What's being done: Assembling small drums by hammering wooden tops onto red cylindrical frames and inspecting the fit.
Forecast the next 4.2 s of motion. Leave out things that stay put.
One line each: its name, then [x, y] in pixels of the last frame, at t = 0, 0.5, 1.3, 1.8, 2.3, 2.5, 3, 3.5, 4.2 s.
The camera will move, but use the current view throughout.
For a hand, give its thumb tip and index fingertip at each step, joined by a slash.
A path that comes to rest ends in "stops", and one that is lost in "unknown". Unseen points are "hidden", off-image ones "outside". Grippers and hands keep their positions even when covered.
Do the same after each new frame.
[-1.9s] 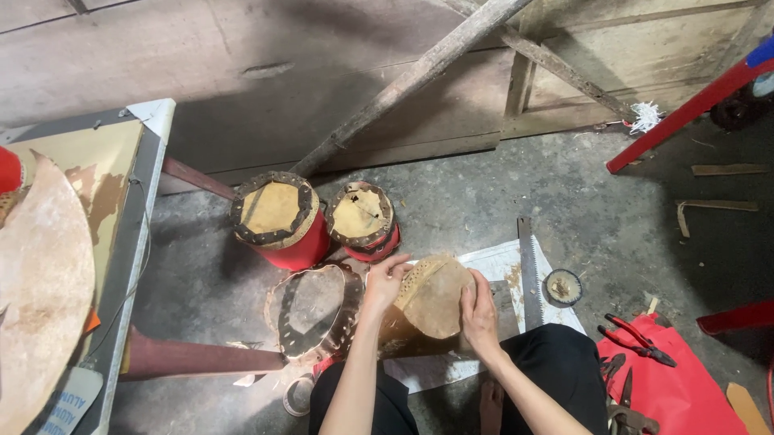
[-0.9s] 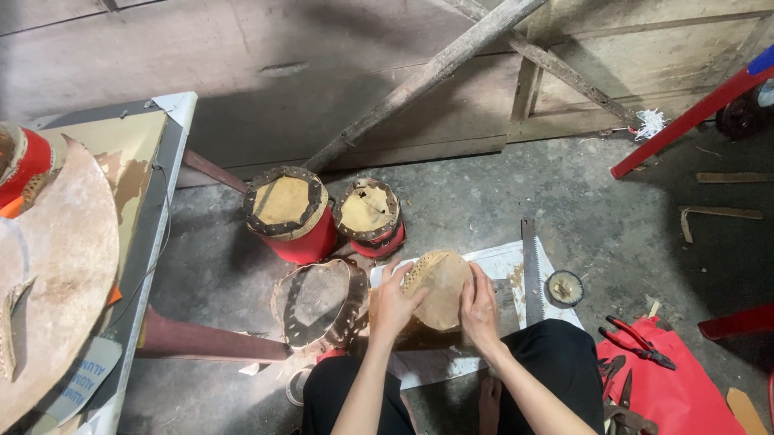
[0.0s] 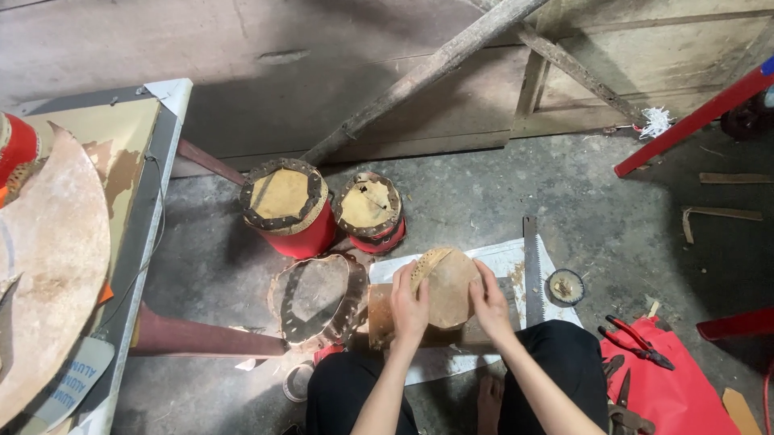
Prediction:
right hand: [473, 280]/[473, 259] [494, 275]/[485, 266] [473, 292]/[485, 268] [477, 300]/[498, 278] [434, 264]/[424, 245] [432, 270]/[418, 248] [429, 273]/[424, 260] [424, 270]/[421, 264] [421, 265]/[424, 265]

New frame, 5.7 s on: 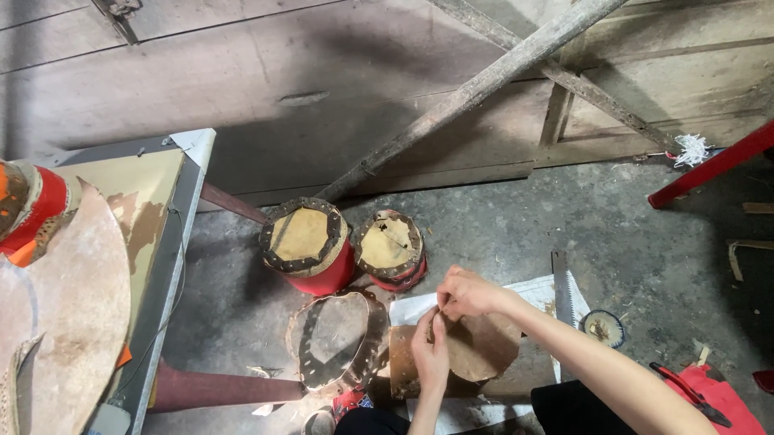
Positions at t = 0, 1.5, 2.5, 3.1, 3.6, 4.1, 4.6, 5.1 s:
right hand: [447, 313]/[445, 312] [445, 309]/[441, 303] [445, 309]/[435, 306] [469, 307]/[450, 288] [469, 303]/[453, 290] [467, 303]/[452, 290] [513, 278]/[502, 267] [495, 309]/[493, 286]

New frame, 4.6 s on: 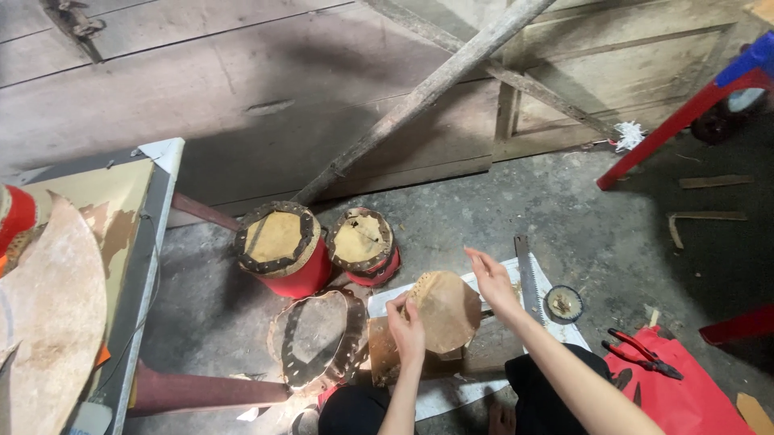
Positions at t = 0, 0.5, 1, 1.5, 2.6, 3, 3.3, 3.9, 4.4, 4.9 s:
right hand: [472, 256]/[464, 249] [459, 286]/[457, 266] [450, 289]/[447, 273] [451, 290]/[449, 273] [491, 279]/[468, 271] [465, 279]/[466, 261] [417, 294]/[411, 282] [416, 295]/[410, 289] stops

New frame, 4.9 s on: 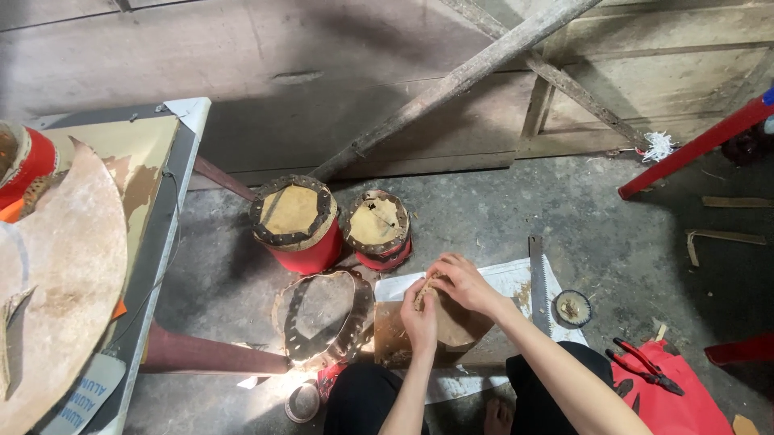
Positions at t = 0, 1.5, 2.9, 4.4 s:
left hand: [430, 294]/[427, 281] [428, 291]/[422, 277] [421, 310]/[423, 291] [415, 308]/[418, 292]
right hand: [431, 284]/[430, 279] [500, 265]/[500, 251] [493, 297]/[484, 284] [516, 292]/[484, 278]

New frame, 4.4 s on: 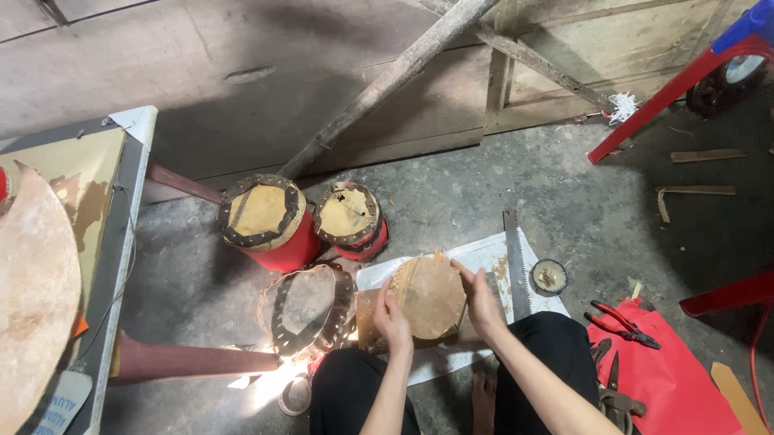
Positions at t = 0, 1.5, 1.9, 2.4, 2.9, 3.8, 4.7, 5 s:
round hide drumhead with perforated edge: [429, 296] [391, 304] [402, 300] [411, 297] [410, 297] [372, 294] [369, 308] [367, 308]
wooden drum shell: [429, 341] [425, 319] [432, 325] [431, 333] [429, 335] [403, 329] [403, 341] [403, 341]
left hand: [387, 294]/[389, 277] [360, 297]/[361, 284] [368, 293]/[369, 280] [371, 290]/[370, 276] [369, 289]/[369, 272] [362, 309]/[334, 298] [394, 335]/[380, 329] [390, 335]/[384, 325]
right hand: [480, 268]/[451, 258] [429, 281]/[428, 279] [438, 291]/[434, 273] [446, 291]/[439, 271] [446, 295]/[439, 273] [413, 319]/[410, 309] [400, 334]/[397, 301] [403, 329]/[397, 299]

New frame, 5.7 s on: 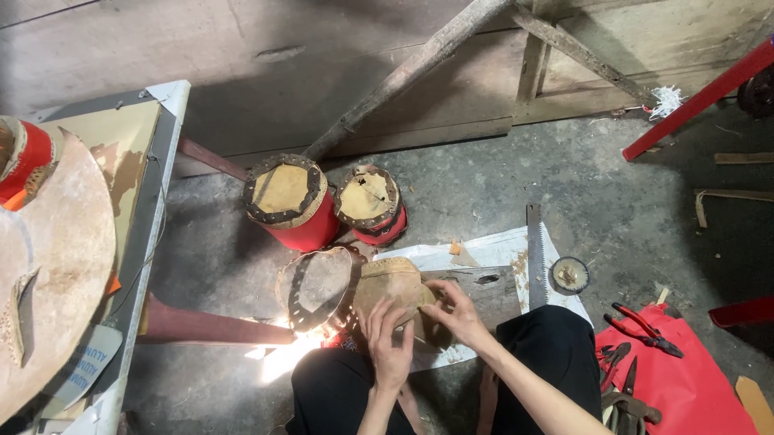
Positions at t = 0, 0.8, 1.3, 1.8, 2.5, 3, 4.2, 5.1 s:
round hide drumhead with perforated edge: [392, 294] [411, 298] [426, 305] [427, 305] [428, 304] [429, 287] stops
left hand: [410, 321]/[408, 311] [449, 331]/[443, 317] [404, 275]/[406, 266] [421, 282]/[410, 261] [423, 280]/[416, 262] [414, 266]/[407, 253] [421, 265]/[412, 248] [390, 262]/[391, 250]
right hand: [424, 308]/[423, 287] [447, 300]/[456, 306] [458, 302]/[463, 301] [459, 301]/[464, 301] [463, 301]/[460, 293] [460, 269]/[458, 259] [465, 265]/[461, 259] [419, 252]/[420, 242]

